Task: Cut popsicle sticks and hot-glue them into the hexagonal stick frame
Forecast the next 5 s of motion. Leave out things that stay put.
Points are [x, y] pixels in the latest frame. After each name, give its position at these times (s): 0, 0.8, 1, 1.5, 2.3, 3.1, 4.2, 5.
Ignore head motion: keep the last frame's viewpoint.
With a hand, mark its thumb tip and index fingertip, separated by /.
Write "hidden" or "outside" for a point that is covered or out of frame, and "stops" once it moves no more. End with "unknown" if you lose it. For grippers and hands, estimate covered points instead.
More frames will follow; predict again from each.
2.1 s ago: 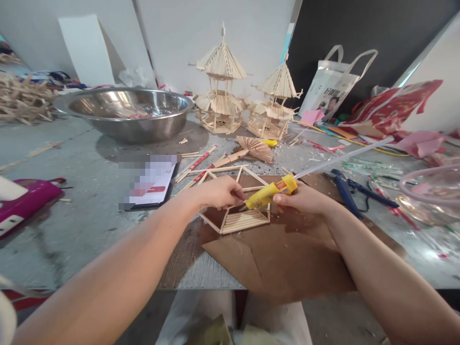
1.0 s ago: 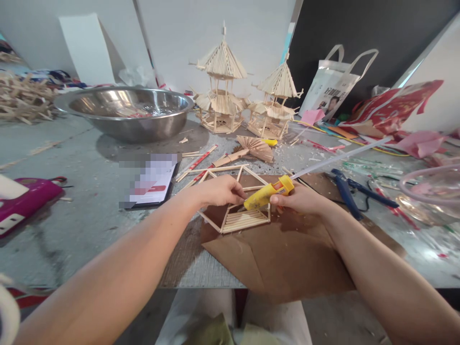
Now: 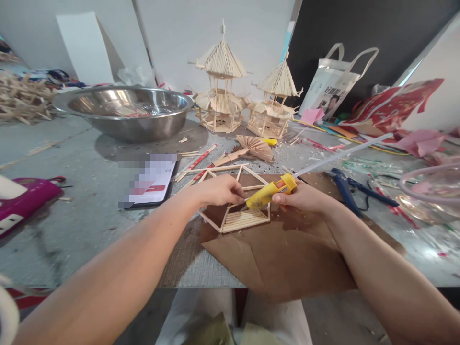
yellow hot glue gun: [273, 191] [287, 181] stops
right hand: [269, 199]/[269, 200] [286, 186]/[288, 193] [285, 185]/[288, 193] [284, 185]/[288, 193] [284, 183]/[288, 193] [283, 184]/[288, 193] [283, 184]/[288, 192] [284, 188]/[286, 195]

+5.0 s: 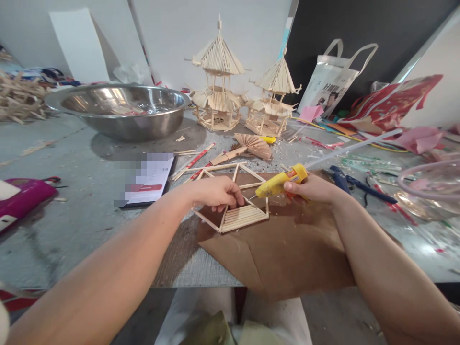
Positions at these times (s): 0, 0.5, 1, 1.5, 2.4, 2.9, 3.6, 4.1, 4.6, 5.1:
yellow hot glue gun: [284, 181] [303, 155] [288, 157] [287, 157] [283, 160] stops
left hand: [233, 207]/[242, 208] [234, 176]/[236, 174] [229, 174]/[229, 177] [228, 177]/[228, 180] [224, 174]/[225, 177] [222, 171]/[223, 172] [220, 171]/[220, 167] [215, 166]/[214, 168] [193, 165]/[191, 168] [197, 173]/[193, 178]
right hand: [282, 186]/[284, 194] [292, 161]/[293, 163] [283, 162]/[282, 162] [283, 165]/[288, 172] [287, 166]/[286, 168] [278, 172]/[286, 165] [283, 170]/[285, 162] [285, 168]/[285, 165] [286, 169]/[283, 168] [285, 170]/[280, 171]

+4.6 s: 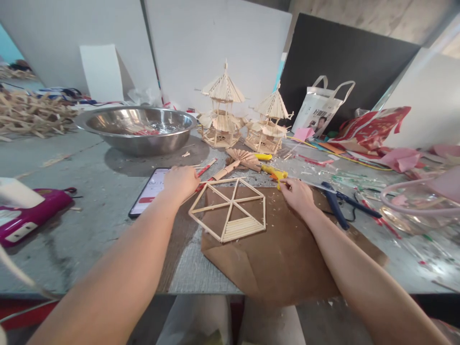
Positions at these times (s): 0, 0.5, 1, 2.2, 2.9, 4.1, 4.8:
long wooden stick: hidden [199, 180] [244, 179] [259, 215] [261, 211] [266, 210] [265, 210]
left hand: [198, 179]/[196, 181] [201, 186]/[197, 191] [231, 186]/[225, 190] [245, 216]/[242, 216] [242, 218]/[241, 218] stops
right hand: [282, 184]/[280, 183] [281, 185]/[277, 186] [279, 183]/[276, 177] [268, 217]/[267, 215] [267, 212]/[265, 214] [253, 215]/[252, 219] [253, 216]/[252, 219]

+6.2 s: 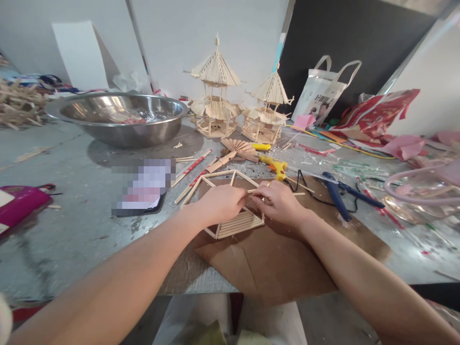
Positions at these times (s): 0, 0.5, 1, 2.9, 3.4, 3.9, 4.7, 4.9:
blue cutting shears: [341, 191] [341, 191] [339, 193] [312, 166] [270, 176] [265, 179] [262, 182] [262, 182]
long wooden stick: [254, 191] [258, 178] [256, 166] [250, 131] [274, 133] [285, 145] [282, 151] [282, 151]
left hand: [247, 198]/[240, 207] [241, 186]/[236, 196] [236, 179]/[233, 192] [235, 163]/[236, 178] [243, 169]/[240, 184] [249, 177]/[247, 191] [252, 186]/[246, 196] [253, 185]/[245, 196]
right hand: [254, 199]/[254, 201] [306, 165]/[305, 168] [326, 185]/[330, 184] [287, 183]/[280, 170] [269, 190]/[269, 174] [269, 194]/[267, 177] [266, 197]/[266, 181] [267, 198]/[266, 181]

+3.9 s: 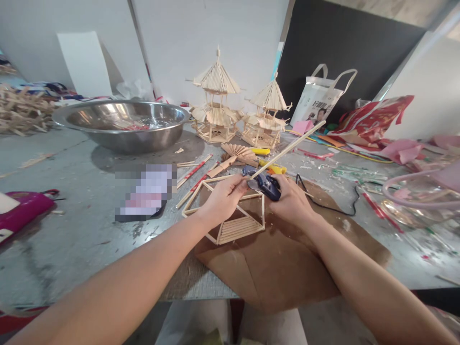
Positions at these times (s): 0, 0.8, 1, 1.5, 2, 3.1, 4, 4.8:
long wooden stick: [285, 151] [281, 157] [281, 157] [282, 157] [282, 156] [284, 157] [291, 159] [290, 156]
right hand: [269, 198]/[267, 182] [267, 202]/[266, 185] [267, 202]/[267, 185] [267, 202]/[266, 187] [268, 203]/[267, 192] [267, 202]/[263, 189] [268, 203]/[263, 185] [268, 205]/[261, 185]

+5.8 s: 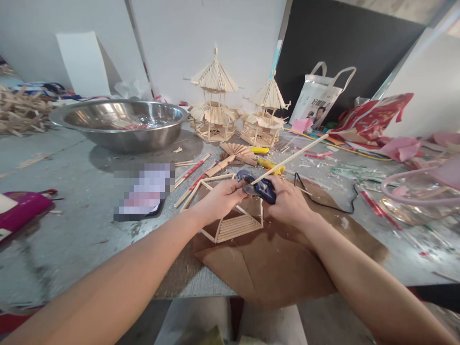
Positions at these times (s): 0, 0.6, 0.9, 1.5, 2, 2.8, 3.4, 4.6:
long wooden stick: [287, 161] [291, 163] [291, 164] [284, 158] [278, 154] [282, 157] [260, 161] [261, 161]
left hand: [252, 191]/[247, 202] [250, 196]/[246, 209] [249, 196]/[245, 209] [253, 187]/[248, 199] [251, 186]/[253, 192] [252, 186]/[248, 198] [240, 178]/[236, 176] [233, 182]/[230, 191]
right hand: [268, 202]/[263, 182] [265, 206]/[261, 190] [266, 206]/[261, 190] [267, 202]/[267, 196] [266, 201]/[266, 196] [266, 202]/[264, 191] [254, 190]/[268, 202] [256, 189]/[265, 195]

